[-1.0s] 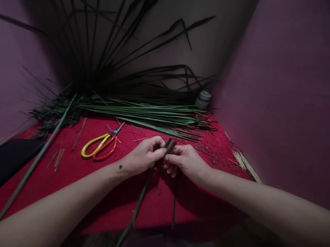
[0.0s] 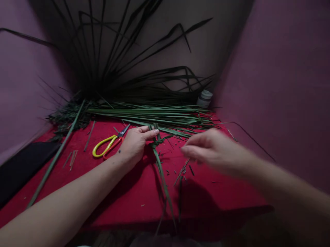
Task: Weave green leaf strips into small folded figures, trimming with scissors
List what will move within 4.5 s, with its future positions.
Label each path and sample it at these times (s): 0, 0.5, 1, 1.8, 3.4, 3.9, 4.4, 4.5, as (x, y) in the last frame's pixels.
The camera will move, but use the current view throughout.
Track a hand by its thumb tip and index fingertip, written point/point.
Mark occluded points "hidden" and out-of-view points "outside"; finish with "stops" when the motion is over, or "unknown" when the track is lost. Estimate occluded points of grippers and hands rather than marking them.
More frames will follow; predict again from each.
folded green leaf figure: (156, 137) (159, 139) (162, 140) (162, 146) (170, 140) (169, 141) stops
yellow and red scissors: (113, 142) (113, 142) (113, 142) (113, 142) hidden hidden hidden (143, 152)
left hand: (161, 131)/(160, 132) (165, 136)/(163, 138) (166, 136)/(164, 139) (164, 133)/(163, 136) unknown
right hand: (178, 150)/(184, 155) (158, 146)/(159, 147) (161, 147)/(162, 148) (162, 149)/(164, 152) (170, 143)/(173, 143) (169, 145)/(173, 147) stops

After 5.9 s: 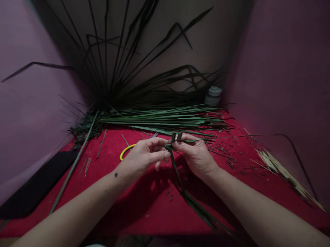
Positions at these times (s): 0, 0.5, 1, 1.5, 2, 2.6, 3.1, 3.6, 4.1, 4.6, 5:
folded green leaf figure: (175, 143) (176, 141) (172, 143) (176, 160) (180, 165) (176, 161) (172, 156) (173, 152) (175, 145) (172, 149) (174, 151)
left hand: (173, 154)/(173, 148) (171, 147)/(170, 145) (167, 144)/(163, 142) (173, 154)/(169, 145) (173, 160)/(166, 165) (167, 160)/(163, 164) (162, 155)/(159, 157) (166, 151)/(164, 156) (172, 154)/(168, 157) (168, 151)/(166, 152) (166, 147)/(162, 150)
right hand: (174, 143)/(175, 141) (174, 143)/(175, 141) (170, 152)/(171, 142) (171, 152)/(171, 155) (170, 159)/(171, 156) (171, 149)/(168, 152) (179, 156)/(173, 150) (172, 157)/(165, 148) (168, 150)/(170, 150) (167, 157)/(169, 158) (164, 158)/(166, 156)

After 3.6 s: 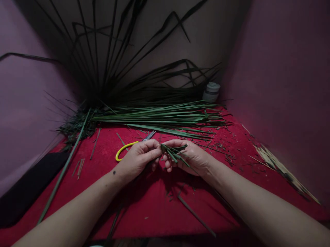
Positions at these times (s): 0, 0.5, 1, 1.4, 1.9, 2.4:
folded green leaf figure: (172, 152) (174, 143) (171, 148) (173, 150) (175, 150) (178, 146)
left hand: (164, 150)/(162, 155) (170, 153)/(166, 156) (166, 150)/(165, 151) (164, 146)/(160, 149) (163, 145)/(159, 149) (156, 139)/(154, 141)
right hand: (171, 157)/(163, 147) (167, 149)/(168, 149) (165, 157)/(167, 158) (162, 158)/(164, 156) (164, 156)/(163, 159) (168, 151)/(166, 154)

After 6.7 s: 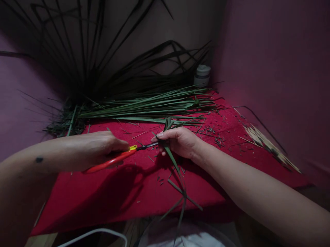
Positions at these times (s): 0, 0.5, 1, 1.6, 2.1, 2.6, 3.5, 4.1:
folded green leaf figure: (168, 130) (169, 128) (174, 121) (176, 119) (176, 121) (169, 125) (163, 130) (157, 128)
long green leaf offcuts: hidden hidden (186, 198) (185, 190) (186, 218) hidden hidden hidden
right hand: (159, 138)/(156, 139) (159, 134)/(156, 135) (164, 123)/(158, 125) (170, 117)/(163, 118) (169, 118)/(163, 120) (158, 130)/(154, 133) (153, 141)/(156, 147) (159, 135)/(154, 135)

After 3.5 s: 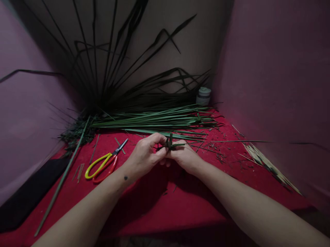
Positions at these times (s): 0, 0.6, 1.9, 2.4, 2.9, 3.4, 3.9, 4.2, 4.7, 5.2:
left hand: (167, 147)/(170, 146) (160, 143)/(164, 142) (164, 143)/(166, 144) (162, 147)/(167, 146) (161, 148)/(165, 147) (158, 151)/(163, 149) (161, 149)/(161, 153) (163, 147)/(159, 155) (162, 149)/(162, 148) (160, 150)/(163, 149)
right hand: (161, 154)/(163, 159) (167, 148)/(162, 147) (164, 146)/(163, 146) (164, 148)/(162, 149) (163, 151)/(163, 154) (162, 153)/(162, 154) (161, 151)/(162, 157) stops

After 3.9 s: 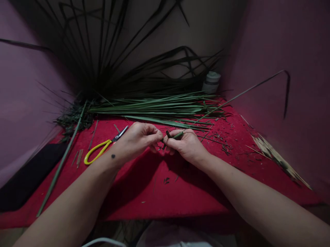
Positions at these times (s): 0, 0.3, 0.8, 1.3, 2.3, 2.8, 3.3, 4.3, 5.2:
folded green leaf figure: (171, 137) (172, 136) (172, 133) (171, 134) (173, 133) (173, 134) (171, 135) (170, 136) (178, 133)
left hand: (164, 137)/(164, 141) (166, 135)/(162, 144) (165, 137)/(164, 137) (162, 138)/(165, 137) (166, 136)/(163, 138) (166, 136)/(161, 139) (160, 129)/(158, 138) (163, 135)/(160, 139) (147, 131)/(146, 134)
right hand: (163, 139)/(164, 146) (164, 137)/(164, 144) (167, 136)/(167, 143) (165, 138)/(166, 145) (165, 136)/(166, 142) (163, 137)/(165, 141) (165, 137)/(164, 140) (162, 141)/(162, 144) (172, 135)/(176, 140)

